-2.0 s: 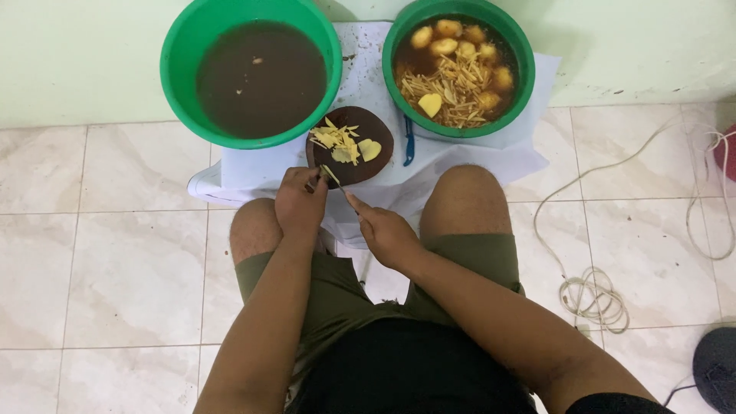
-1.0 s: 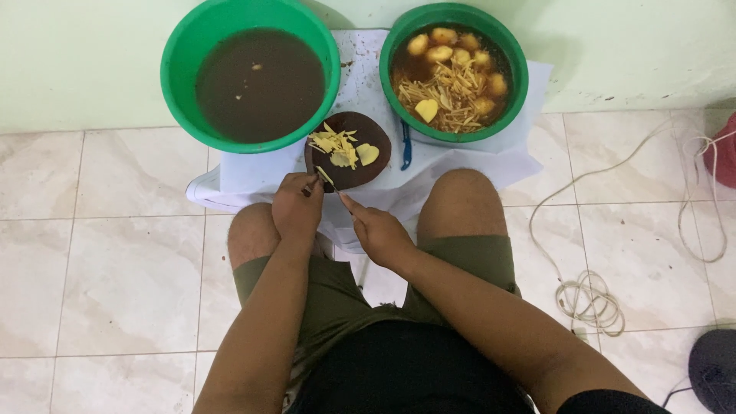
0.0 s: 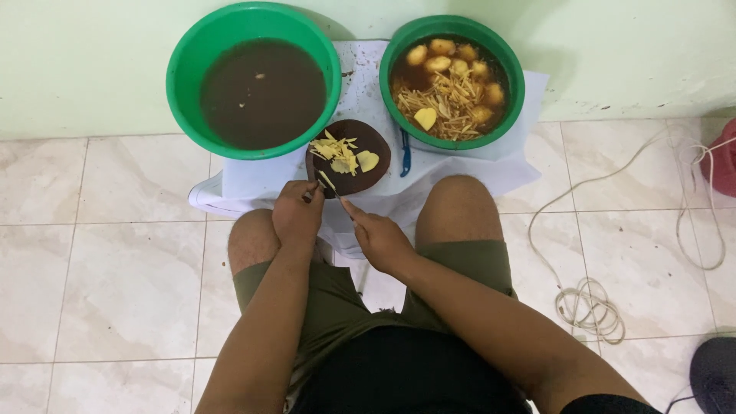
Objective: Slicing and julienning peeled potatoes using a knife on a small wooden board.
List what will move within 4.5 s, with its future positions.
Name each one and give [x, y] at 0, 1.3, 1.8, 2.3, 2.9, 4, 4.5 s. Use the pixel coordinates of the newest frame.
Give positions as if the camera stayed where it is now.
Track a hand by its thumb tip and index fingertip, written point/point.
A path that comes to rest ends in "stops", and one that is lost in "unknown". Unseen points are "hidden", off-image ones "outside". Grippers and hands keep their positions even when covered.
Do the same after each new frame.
kitchen knife: [342, 201] [336, 201] [363, 189] [372, 199] [431, 192] [341, 190] [365, 184]
rounded potato slice: [367, 161] [367, 161] [367, 161] [367, 161] [371, 165] [301, 192] [321, 188]
pile of julienned potato strips: [336, 152] [336, 152] [336, 152] [333, 155] [316, 155] [336, 159] [350, 152]
left hand: [315, 189]/[313, 187] [315, 189]/[310, 184] [334, 186]/[328, 167] [356, 189]/[340, 166] [367, 171]/[364, 154] [299, 199]/[294, 190] [319, 194]/[316, 183]
right hand: [360, 223]/[345, 200] [355, 222]/[341, 201] [371, 203]/[370, 186] [384, 223]/[386, 210] [439, 211]/[436, 192] [360, 196]/[353, 190] [380, 191]/[372, 186]

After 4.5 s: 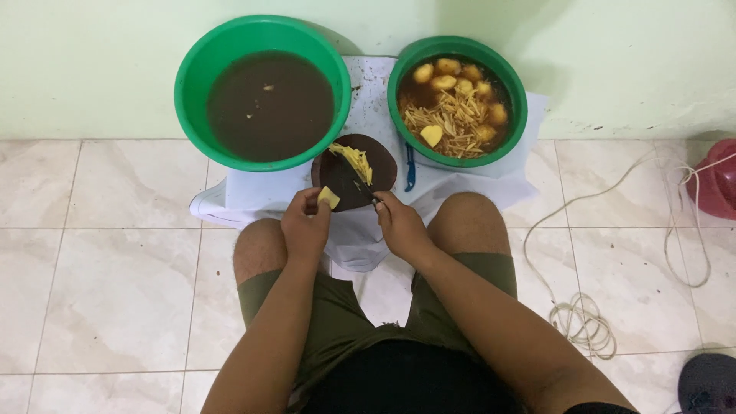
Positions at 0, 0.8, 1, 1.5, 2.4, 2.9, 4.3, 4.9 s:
kitchen knife: [369, 193] [364, 209] [364, 208] [363, 206] [365, 209] [363, 205] [358, 209] [359, 212]
rounded potato slice: [328, 198] [340, 187] [340, 188] [341, 187] [339, 190] stops
left hand: [323, 203]/[319, 191] [336, 196]/[334, 186] [337, 197]/[334, 187] [337, 196]/[334, 188] [338, 199]/[331, 188] stops
right hand: [384, 201]/[375, 196] [385, 234]/[369, 211] [386, 234]/[369, 212] [381, 230]/[364, 205] [386, 234]/[370, 212] [385, 231]/[368, 208] [377, 231]/[361, 207] [378, 234]/[363, 213]

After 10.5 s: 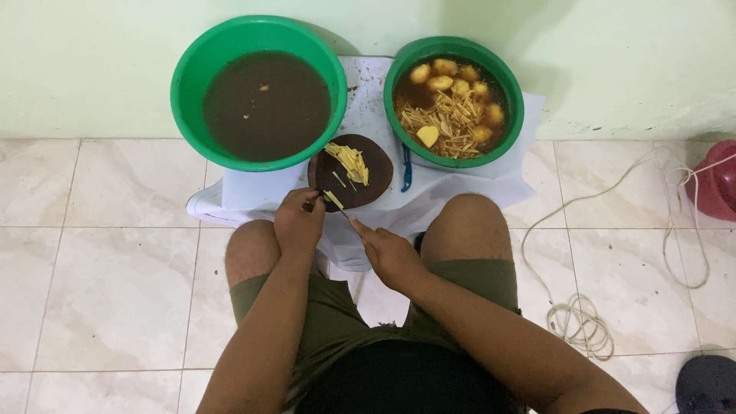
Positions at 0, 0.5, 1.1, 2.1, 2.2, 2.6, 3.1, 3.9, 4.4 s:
kitchen knife: [347, 216] [346, 212] [342, 215] [397, 212] [409, 219] [394, 178] [385, 170] [438, 193] [457, 151]
small round wooden cutting board: [351, 171] [351, 171] [351, 171] [351, 171] [351, 171] [340, 179] [349, 191] [410, 153] [429, 156]
pile of julienned potato strips: [350, 162] [350, 162] [350, 162] [344, 165] [343, 167] [334, 170] [342, 181] [401, 144] [437, 126]
left hand: [318, 199]/[315, 197] [318, 198]/[314, 195] [319, 199]/[313, 196] [369, 208]/[353, 178] [361, 210]/[348, 180] [315, 198]/[286, 200] [327, 208]/[312, 208] [382, 169]/[364, 166] [404, 169]/[384, 168]
right hand: [367, 239]/[352, 220] [367, 232]/[351, 211] [361, 234]/[347, 212] [409, 231]/[406, 213] [429, 238]/[423, 216] [394, 189]/[398, 171] [395, 192]/[387, 186] [477, 223]/[464, 201] [483, 172]/[474, 161]

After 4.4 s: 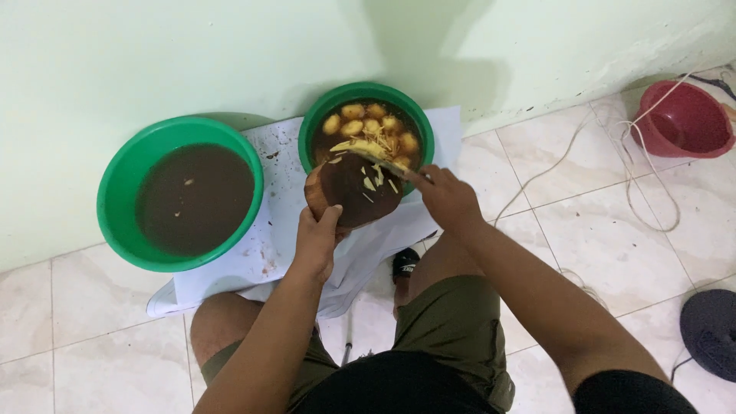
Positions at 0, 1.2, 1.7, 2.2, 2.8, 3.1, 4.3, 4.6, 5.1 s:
kitchen knife: [393, 168] [397, 197] [386, 186] [390, 169] [425, 214] [416, 204] [435, 233] [434, 221] [433, 224]
small round wooden cutting board: [354, 190] [336, 183] [339, 190] [340, 197] [321, 221] [298, 244] stops
pile of julienned potato strips: [362, 152] [376, 145] stops
left hand: [341, 203]/[329, 203] [324, 199]/[312, 200] [329, 203]/[311, 201] [329, 209]/[316, 204] [304, 240]/[291, 236] [277, 273]/[274, 262] [280, 263]/[261, 269] [313, 222]/[301, 215] [351, 188]/[346, 177]
right hand: [425, 181]/[412, 174] [429, 224]/[420, 210] [414, 206]/[407, 196] [411, 191]/[406, 181] [450, 240]/[433, 221] [436, 235]/[429, 215] [456, 265]/[447, 243] stops

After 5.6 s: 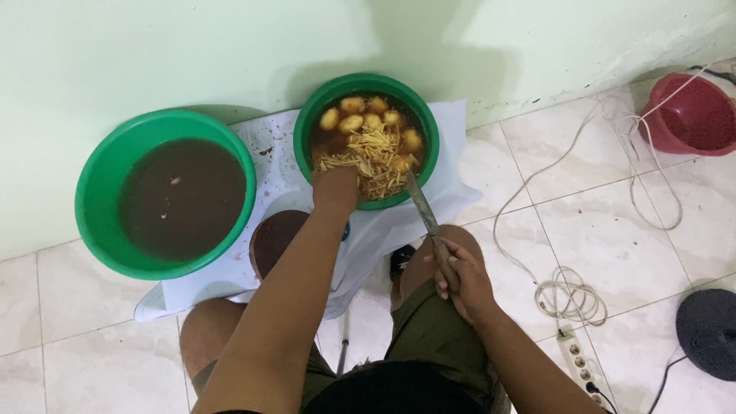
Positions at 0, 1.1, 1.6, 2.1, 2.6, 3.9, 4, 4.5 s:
kitchen knife: [429, 221] [434, 220] [380, 256] [330, 267] [319, 278] stops
left hand: [353, 185]/[351, 183] [290, 250]/[280, 235] [304, 257]/[285, 237] [305, 255]/[290, 239] [304, 256]/[294, 246] stops
right hand: [451, 259]/[439, 238] [456, 254]/[445, 235] [402, 267]/[391, 253] [350, 279]/[342, 276] [339, 292]/[323, 268] [337, 293]/[323, 272] [340, 294]/[325, 273] [334, 288]/[321, 269]

